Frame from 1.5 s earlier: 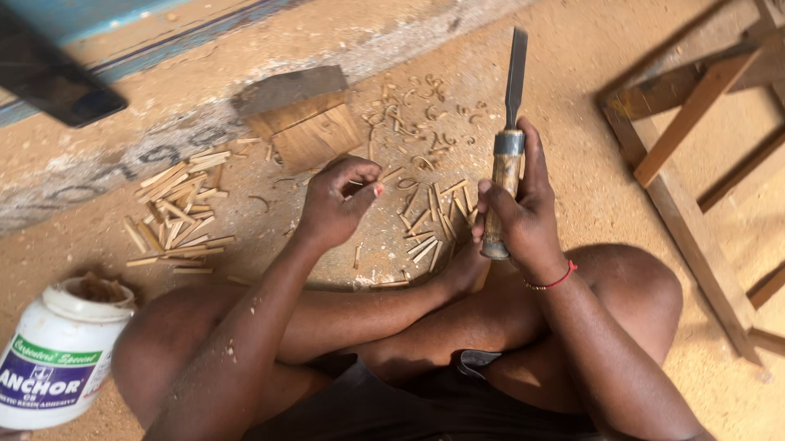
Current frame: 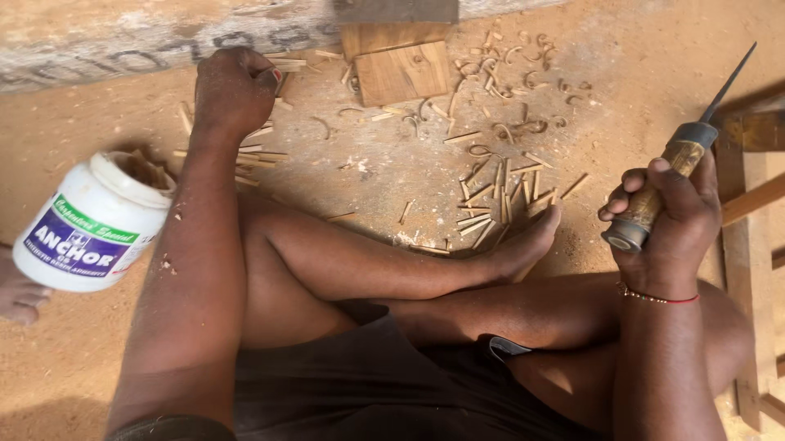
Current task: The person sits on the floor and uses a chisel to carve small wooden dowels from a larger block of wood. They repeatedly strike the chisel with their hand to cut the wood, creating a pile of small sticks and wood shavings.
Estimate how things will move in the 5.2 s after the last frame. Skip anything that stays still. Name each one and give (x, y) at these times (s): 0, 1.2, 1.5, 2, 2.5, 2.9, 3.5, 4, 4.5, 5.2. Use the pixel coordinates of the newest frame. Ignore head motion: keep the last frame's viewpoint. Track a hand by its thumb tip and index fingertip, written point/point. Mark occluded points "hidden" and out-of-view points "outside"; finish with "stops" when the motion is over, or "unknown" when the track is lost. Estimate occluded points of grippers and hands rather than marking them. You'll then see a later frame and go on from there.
wood-handled chisel: (693, 138) (699, 128) (664, 129) (660, 134) (562, 152) (520, 168) (513, 168) (502, 171) (439, 170) (418, 167)
left hand: (273, 74)/(267, 74) (490, 46)/(487, 51) (443, 127)/(442, 129) (481, 165)/(474, 154) (228, 82)/(234, 92) (271, 104)/(273, 86) (316, 103)/(308, 102) (389, 79)/(383, 76) (384, 77)/(388, 77) (396, 182)/(401, 126)
right hand: (657, 170)/(671, 149) (665, 174)/(674, 136) (631, 177)/(648, 124) (629, 182)/(642, 134) (544, 203)/(551, 152) (504, 215)/(519, 164) (495, 214)/(516, 161) (483, 213)/(511, 165) (433, 215)/(452, 160) (413, 211)/(433, 163)

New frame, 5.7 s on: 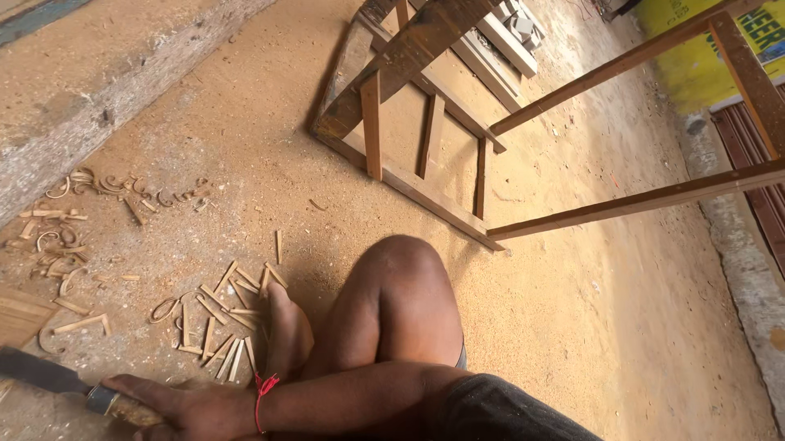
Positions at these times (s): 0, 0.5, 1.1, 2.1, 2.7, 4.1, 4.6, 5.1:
wood-handled chisel: (101, 399) (121, 362) (130, 363) (114, 389) (72, 377) (117, 389) (110, 389) (55, 376)
right hand: (140, 440)/(111, 377) (164, 416)/(134, 339) (165, 412)/(141, 337) (160, 413)/(109, 357) (123, 422)/(80, 346) (161, 421)/(121, 358) (161, 415)/(99, 366) (108, 416)/(52, 345)

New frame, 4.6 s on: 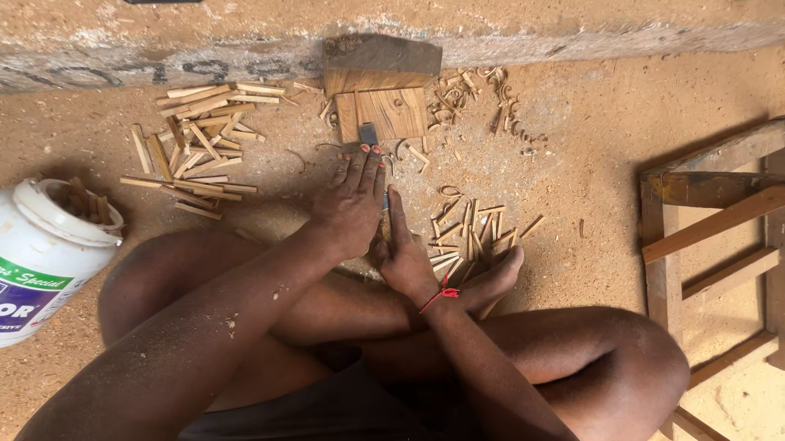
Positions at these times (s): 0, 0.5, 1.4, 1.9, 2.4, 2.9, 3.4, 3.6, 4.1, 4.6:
wood-handled chisel: (383, 201) (374, 166) (575, 163) (594, 161) (501, 179) (447, 210) (572, 174) (575, 177) (598, 172) (598, 170)
small wooden stick: (358, 108) hidden hidden (442, 198) (426, 158) hidden hidden hidden hidden hidden
left hand: (367, 219)/(376, 160) (364, 193)/(371, 121) (375, 136)/(371, 105) (430, 207)/(443, 191) (418, 161)/(414, 147) (375, 116)/(373, 122) (342, 176)/(337, 135) (360, 176)/(358, 137) (403, 187)/(406, 181) (433, 186)/(425, 189)
right hand: (381, 243)/(396, 184) (363, 213)/(388, 149) (571, 199)/(569, 154) (599, 197)/(587, 159) (481, 235)/(523, 168) (452, 262)/(468, 190) (535, 238)/(596, 161) (540, 242)/(599, 163) (555, 239)/(624, 160) (555, 235)/(623, 162)

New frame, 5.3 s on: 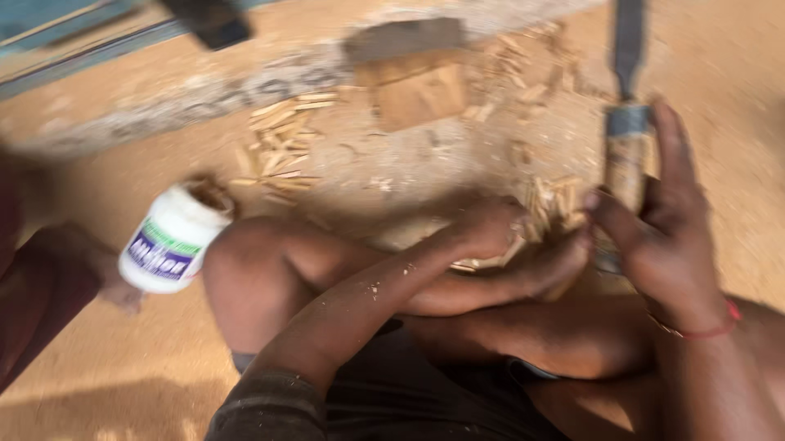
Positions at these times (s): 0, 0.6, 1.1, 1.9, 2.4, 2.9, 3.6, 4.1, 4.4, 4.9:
wood-handled chisel: (627, 121) (563, 142) (550, 144) (530, 153) (514, 159) (440, 185) (440, 182) (437, 151) (452, 172) (443, 176)
small wooden stick: hidden hidden (310, 130) (368, 106) (405, 91) (407, 92) (403, 93) stops
left hand: (510, 232)/(531, 219) (296, 137)/(307, 125) (315, 125)/(317, 115) (404, 99)/(390, 86) (417, 103)/(401, 104) (424, 96)/(411, 94) (421, 92)/(411, 97) (423, 172)/(436, 114) (460, 187)/(457, 142) (430, 207)/(436, 141)
right hand: (588, 194)/(652, 96) (543, 211)/(588, 129) (530, 209)/(572, 130) (512, 212)/(554, 135) (499, 211)/(533, 149) (437, 221)/(457, 170) (441, 220)/(451, 166) (434, 190)/(457, 139) (453, 215)/(474, 165) (434, 228)/(458, 173)

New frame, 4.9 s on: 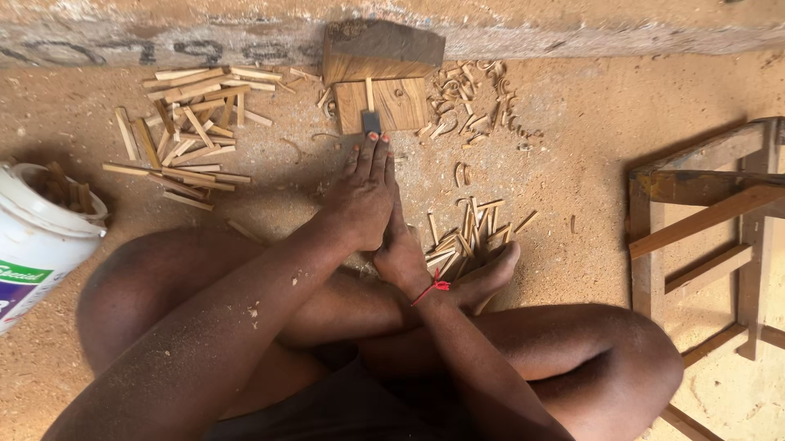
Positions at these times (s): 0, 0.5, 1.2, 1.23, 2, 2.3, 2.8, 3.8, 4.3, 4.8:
wood-handled chisel: (384, 186) (377, 172) (419, 153) (423, 154) (388, 195) (381, 193) (375, 167) (380, 190) (402, 149) (512, 178)
small wooden stick: (369, 97) (369, 97) (368, 95) (368, 94) (366, 98) (366, 96) (366, 91) (366, 91) (366, 91) (381, 114)
left hand: (371, 218)/(383, 149) (365, 200)/(377, 125) (367, 110)/(350, 100) (370, 110)/(351, 98) (368, 101)/(353, 99) (356, 102)/(353, 103) (355, 191)/(373, 124) (368, 204)/(383, 144) (358, 142)/(378, 98) (367, 110)/(372, 103)
right hand: (368, 239)/(398, 185) (369, 220)/(393, 155) (400, 187)/(435, 140) (402, 189)/(437, 142) (381, 229)/(403, 178) (376, 225)/(399, 172) (368, 198)/(391, 147) (370, 232)/(400, 172) (384, 179)/(418, 133) (495, 223)/(526, 161)

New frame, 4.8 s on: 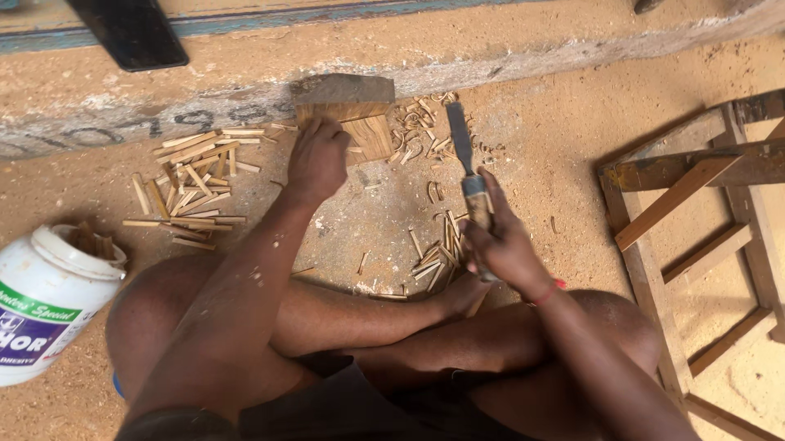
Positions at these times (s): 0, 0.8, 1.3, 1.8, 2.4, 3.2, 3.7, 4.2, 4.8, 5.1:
wood-handled chisel: (473, 186) (512, 179) (476, 188) (474, 193) (459, 197) (377, 215) (374, 216) (368, 208) (391, 176) (374, 208)
small wooden stick: hidden hidden hidden hidden (333, 146) (344, 133) stops
left hand: (344, 150)/(347, 143) (344, 172)/(351, 162) (205, 150)/(209, 159) (236, 177)/(221, 163) (339, 162)/(327, 158) (352, 138)/(338, 140) (349, 140)/(339, 136) (353, 243)/(359, 176) (353, 205)/(349, 163) (358, 202)/(352, 174)
right hand: (465, 228)/(484, 170) (494, 221)/(527, 167) (464, 229)/(484, 172) (461, 232)/(483, 175) (446, 235)/(468, 181) (377, 256)/(390, 206) (378, 253)/(390, 201) (368, 245)/(385, 194) (380, 208)/(406, 162) (374, 241)/(391, 193)

